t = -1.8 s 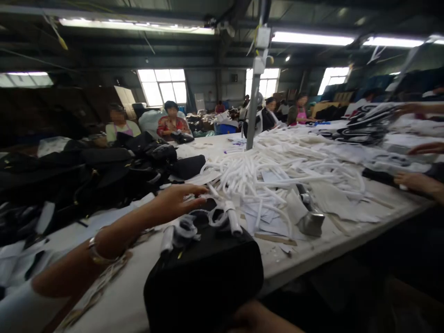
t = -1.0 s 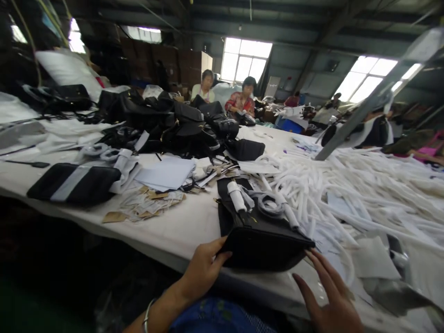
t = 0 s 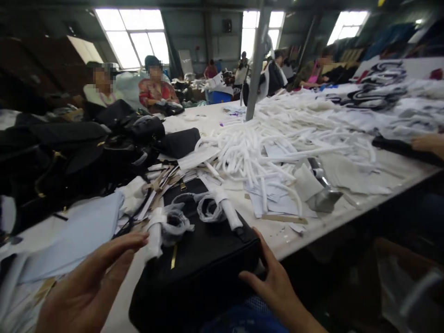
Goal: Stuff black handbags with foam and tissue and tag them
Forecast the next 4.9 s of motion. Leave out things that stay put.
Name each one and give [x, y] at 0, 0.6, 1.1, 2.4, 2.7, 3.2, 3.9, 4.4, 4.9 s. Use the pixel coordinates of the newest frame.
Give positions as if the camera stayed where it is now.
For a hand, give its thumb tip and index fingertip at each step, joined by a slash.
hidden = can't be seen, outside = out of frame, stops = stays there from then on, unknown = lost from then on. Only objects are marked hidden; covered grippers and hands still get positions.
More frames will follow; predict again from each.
black handbag with wrapped straps: [194, 264] [217, 239] [221, 236] [223, 232] [217, 237] [203, 242] [211, 234] [219, 230] [222, 227]
right hand: [243, 266]/[254, 228] [239, 273]/[254, 226] [238, 274]/[254, 226] [235, 209]/[225, 215] [218, 205]/[210, 219] [218, 210]/[215, 214] [233, 231]/[228, 223] [236, 231]/[232, 234] [239, 229]/[235, 222]

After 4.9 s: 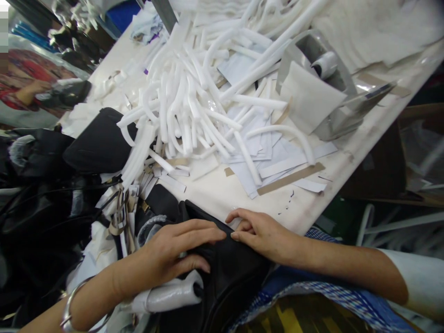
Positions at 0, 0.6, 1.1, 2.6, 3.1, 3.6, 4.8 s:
black handbag with wrapped straps: [205, 273] [199, 280] [199, 281] outside outside [189, 318] [195, 286]
left hand: [205, 265]/[223, 248] [206, 279]/[223, 263] [199, 290]/[205, 278] outside/[73, 305] outside outside [167, 326]/[173, 311]
right hand: [234, 237]/[226, 226] [248, 258]/[237, 234] [242, 288]/[234, 288] [228, 317]/[217, 282] unknown

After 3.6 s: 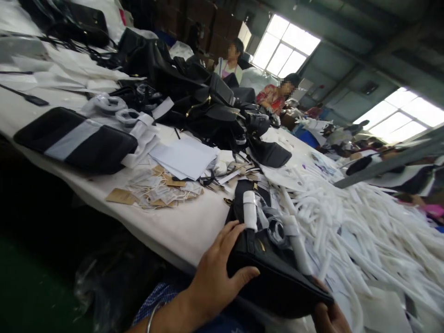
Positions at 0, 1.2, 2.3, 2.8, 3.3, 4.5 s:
black handbag with wrapped straps: [271, 259] [255, 250] [262, 234] [264, 236] [263, 250] [271, 253]
white foam sheet: [277, 178] [277, 178] [274, 175] [288, 181] [300, 233] [318, 255]
left hand: [254, 270]/[242, 227] [234, 235]/[223, 232] [265, 244]/[264, 237] [265, 246]/[266, 238] [268, 250]/[267, 239] [277, 265]/[278, 254]
right hand: [315, 293]/[308, 275] [289, 260]/[283, 268] [285, 186]/[286, 182] [317, 197]/[313, 193] [320, 267]/[315, 258] [363, 282]/[353, 279]

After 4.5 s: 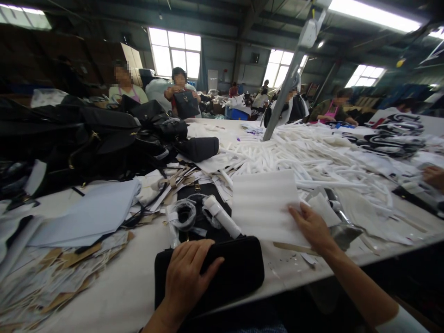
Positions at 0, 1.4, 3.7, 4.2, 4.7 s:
black handbag with wrapped straps: [207, 250] [200, 240] [204, 250] [203, 237] [200, 233]
white foam sheet: [267, 207] [243, 211] [216, 226] [206, 210] [202, 214]
left hand: [218, 255]/[213, 244] [183, 242]/[190, 248] [185, 245]/[189, 255] unknown
right hand: [290, 208]/[289, 209] [256, 222]/[257, 222] [253, 220]/[250, 216] [250, 238]/[246, 232] [227, 206]/[225, 202]

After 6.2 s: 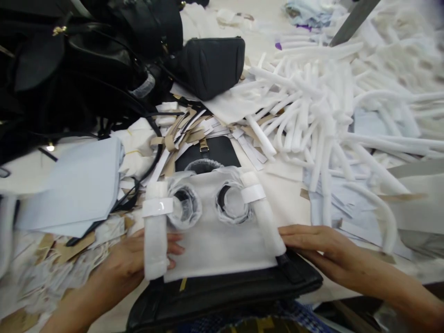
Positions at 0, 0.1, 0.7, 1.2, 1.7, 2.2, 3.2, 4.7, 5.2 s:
black handbag with wrapped straps: [215, 254] [220, 262] [225, 248] [222, 248] [227, 258] [217, 256] [219, 261] [224, 262] [225, 274]
white foam sheet: [216, 227] [222, 234] [225, 227] [223, 227] [225, 231] [213, 224] [216, 221] [215, 216] [217, 230]
white foam tube: hidden hidden hidden hidden hidden hidden hidden outside [332, 219]
left hand: [168, 269]/[175, 273] [162, 274]/[174, 275] [164, 265]/[184, 260] [187, 256]/[191, 241] outside/[172, 280] [174, 288]/[176, 263] [166, 282]/[149, 254] [245, 251]/[224, 242] [258, 276]/[228, 265]
right hand: [298, 251]/[274, 246] [300, 253]/[275, 247] [272, 239]/[255, 238] [255, 224]/[249, 218] [315, 319]/[283, 241] [283, 273]/[275, 247] [269, 269]/[267, 253] outside [405, 247]/[378, 224]

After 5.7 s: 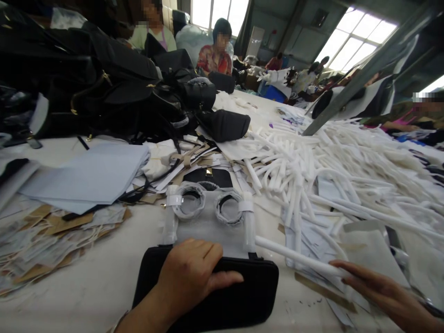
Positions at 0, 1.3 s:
white foam tube: [302, 257] [246, 251]
left hand: [240, 275]/[213, 267] [245, 283]/[214, 270]
right hand: [342, 276]/[330, 264] [270, 246]/[264, 241]

